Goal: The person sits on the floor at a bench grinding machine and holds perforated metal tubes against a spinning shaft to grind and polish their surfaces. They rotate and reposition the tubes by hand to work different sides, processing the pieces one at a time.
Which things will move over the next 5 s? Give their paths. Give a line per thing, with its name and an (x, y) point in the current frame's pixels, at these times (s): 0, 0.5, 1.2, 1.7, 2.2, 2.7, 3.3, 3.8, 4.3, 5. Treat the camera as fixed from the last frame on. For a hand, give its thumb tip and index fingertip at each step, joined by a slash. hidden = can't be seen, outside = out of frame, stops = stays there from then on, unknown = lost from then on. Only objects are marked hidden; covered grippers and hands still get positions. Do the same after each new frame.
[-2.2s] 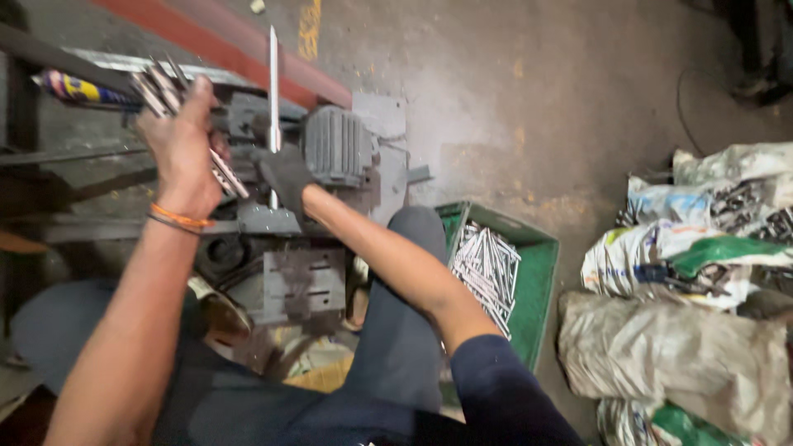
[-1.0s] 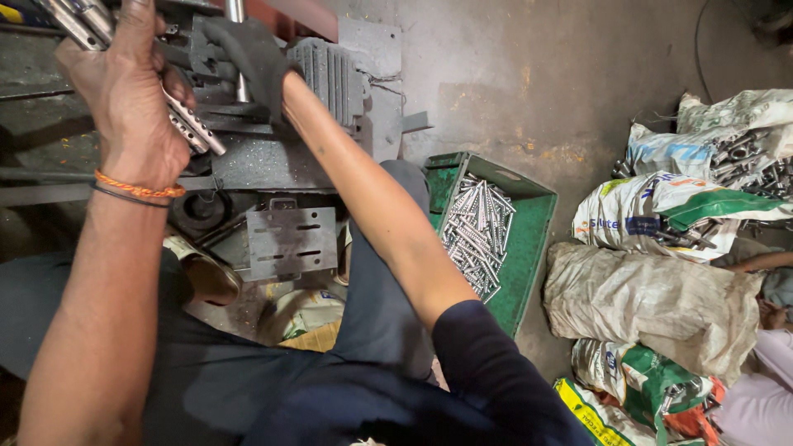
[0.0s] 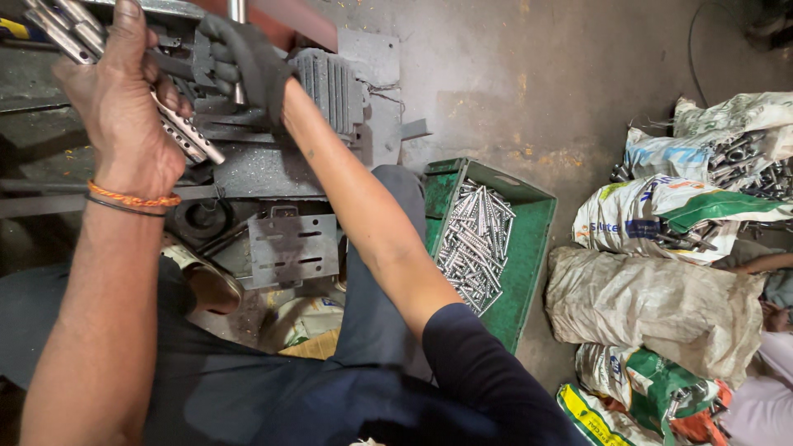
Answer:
bunch of perforated metal tubes: (124, 78) (152, 72) (187, 68) (188, 78) (188, 89) (196, 78) (162, 94) (153, 92) (129, 86) (114, 83)
steel holder rod with handle: (237, 12) (246, 53) (435, 211) (338, 234) (339, 217) (280, 102) (242, 91) stops
perforated metal tube: hidden hidden hidden hidden (225, 84) (259, 37) (233, 35) stops
left hand: (126, 4)/(136, 52) outside/(148, 29) outside/(150, 18) unknown
right hand: outside/(190, 22) (213, 46)/(200, 55) (455, 188)/(445, 187) (331, 242)/(335, 256) (320, 229)/(328, 231) (257, 116)/(261, 120) (217, 103)/(216, 115) (209, 107)/(214, 126) (206, 110)/(213, 121) (204, 104)/(205, 118)

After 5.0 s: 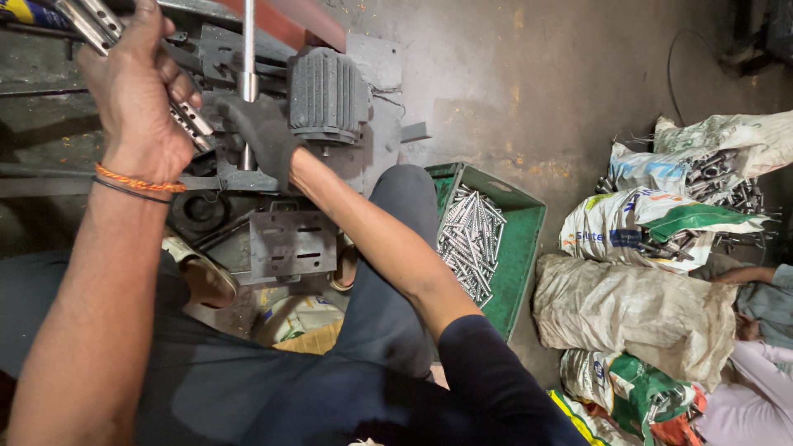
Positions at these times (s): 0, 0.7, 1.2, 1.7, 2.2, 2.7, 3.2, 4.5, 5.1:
bunch of perforated metal tubes: (134, 68) (136, 67) (142, 66) (146, 69) (153, 69) (151, 65) (148, 67) stops
steel holder rod with handle: (249, 87) (259, 70) (256, 54) (254, 39) (258, 23) (245, 17) (251, 61) (254, 62) (226, 18)
perforated metal tube: (249, 35) (261, 25) (258, 18) (255, 12) hidden hidden hidden hidden hidden
left hand: outside/(153, 38) outside/(160, 36) outside/(171, 39) outside/(173, 41) (170, 1)/(178, 41) (169, 4)/(182, 42) (162, 1)/(172, 41) stops
right hand: (213, 96)/(214, 110) (224, 81)/(229, 93) (222, 62)/(220, 73) (216, 44)/(214, 54) (213, 20)/(217, 40) outside/(196, 14) outside/(211, 10) outside/(223, 13) (190, 17)/(198, 47)

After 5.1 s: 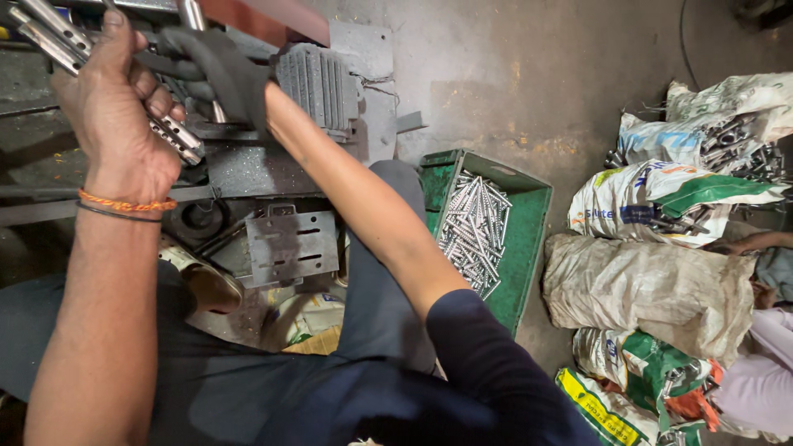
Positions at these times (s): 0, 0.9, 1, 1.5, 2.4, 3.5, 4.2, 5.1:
bunch of perforated metal tubes: (107, 82) (78, 41) (103, 51) (149, 58) (173, 102) (146, 86) (128, 87) (115, 84)
steel holder rod with handle: (193, 19) (247, 103) (246, 97) (310, 169) (310, 191) (261, 102) (242, 88) (232, 13)
perforated metal tube: hidden (221, 50) (215, 56) (175, 48) (200, 59) (248, 33) (232, 31) hidden
left hand: (112, 11)/(132, 51) (93, 10)/(99, 44) (86, 16)/(90, 48) (109, 36)/(101, 55) (188, 28)/(177, 57) (157, 20)/(176, 57) (140, 13)/(154, 51) outside/(145, 45)
right hand: (155, 21)/(167, 53) (229, 125)/(242, 131) (231, 127)/(248, 128) (300, 180)/(292, 185) (311, 202)/(312, 215) (242, 117)/(252, 122) (220, 102)/(228, 119) (193, 21)/(206, 41)

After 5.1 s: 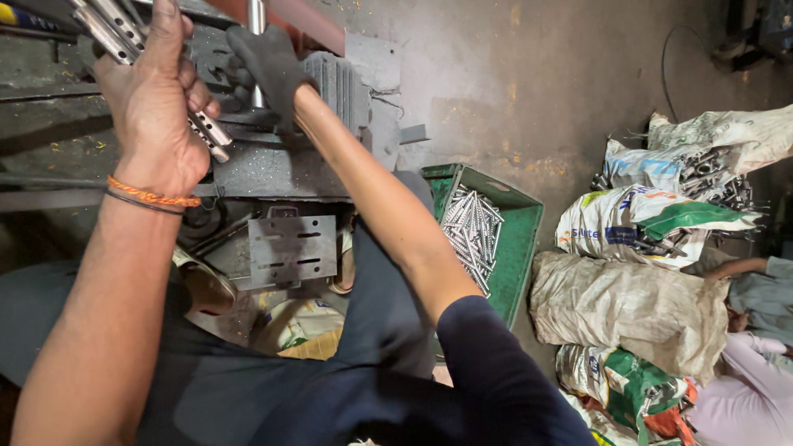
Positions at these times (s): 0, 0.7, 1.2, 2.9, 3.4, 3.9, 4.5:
bunch of perforated metal tubes: (149, 77) (150, 74) (147, 72) (175, 62) hidden hidden (186, 63)
steel holder rod with handle: (256, 19) (252, 16) (251, 12) (454, 178) (381, 221) (344, 210) (284, 97)
left hand: outside/(180, 43) outside/(179, 43) outside/(176, 39) outside/(131, 24) unknown
right hand: (219, 23)/(229, 42) (212, 5)/(222, 27) (208, 2)/(217, 25) (475, 153)/(470, 168) (381, 235)/(363, 243) (331, 221)/(331, 217) (262, 111)/(271, 120)

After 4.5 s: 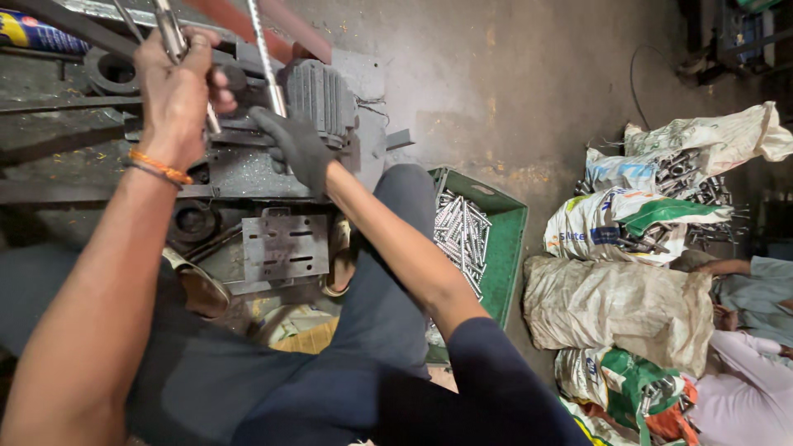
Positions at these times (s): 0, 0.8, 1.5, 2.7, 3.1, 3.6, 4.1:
bunch of perforated metal tubes: (186, 64) (194, 120) (192, 116) (188, 104) (188, 95) (186, 74) (184, 57)
steel holder rod with handle: (276, 100) (242, 105) (235, 103) (237, 91) (237, 81) (237, 61) (234, 49)
perforated metal tube: (261, 40) (237, 54) (235, 56) (239, 46) (241, 43) (239, 36) (236, 27)
left hand: (205, 36)/(214, 42) (221, 104)/(221, 123) (216, 104)/(221, 126) (212, 92)/(215, 115) (213, 84)/(220, 104) (209, 63)/(216, 85) (204, 49)/(209, 73)
right hand: (256, 112)/(264, 122) (222, 110)/(228, 126) (208, 111)/(217, 129) (202, 99)/(208, 113) (205, 91)/(213, 105) (206, 74)/(216, 89) (200, 60)/(211, 73)

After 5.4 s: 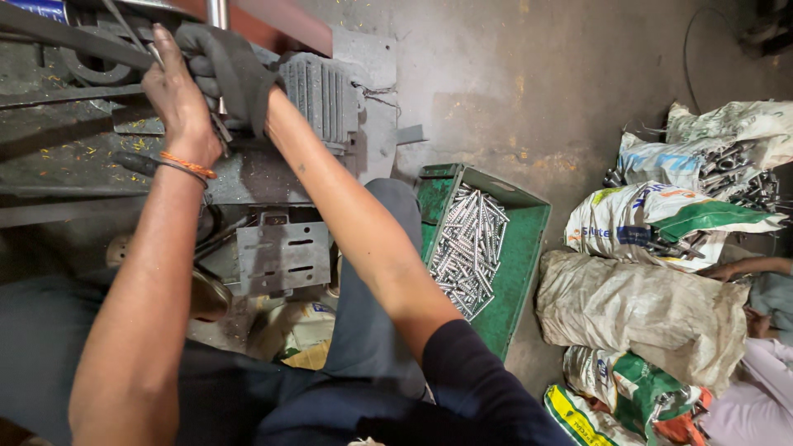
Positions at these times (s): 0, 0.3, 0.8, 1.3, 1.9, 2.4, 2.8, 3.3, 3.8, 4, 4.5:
bunch of perforated metal tubes: (183, 89) (181, 84) (181, 83) (178, 80) (164, 80) (166, 120) (195, 159) (179, 116) (165, 80) (81, 49) (79, 88)
steel holder rod with handle: (218, 15) (221, 12) (224, 13) (223, 11) (212, 15) (210, 59) (235, 103) (239, 71) (254, 117) (294, 112) (326, 126)
perforated metal tube: hidden hidden hidden hidden outside (206, 13) (232, 42) (223, 37) (196, 54) (120, 36) (83, 3)
left hand: (151, 16)/(196, 45) (161, 22)/(197, 50) (168, 26)/(199, 54) (166, 24)/(199, 47) (155, 30)/(186, 47) (163, 85)/(192, 103) (194, 129)/(217, 145) (187, 94)/(220, 111) (103, 50)/(103, 72) (26, 25)/(30, 46) outside
right hand: (163, 26)/(161, 49) (165, 21)/(163, 44) (165, 18)/(167, 40) (166, 8)/(172, 38) (155, 18)/(160, 42) (162, 75)/(167, 97) (191, 128)/(184, 138) (217, 100)/(211, 119) (240, 151)/(254, 150) (285, 141)/(285, 121) (312, 149)/(322, 143)

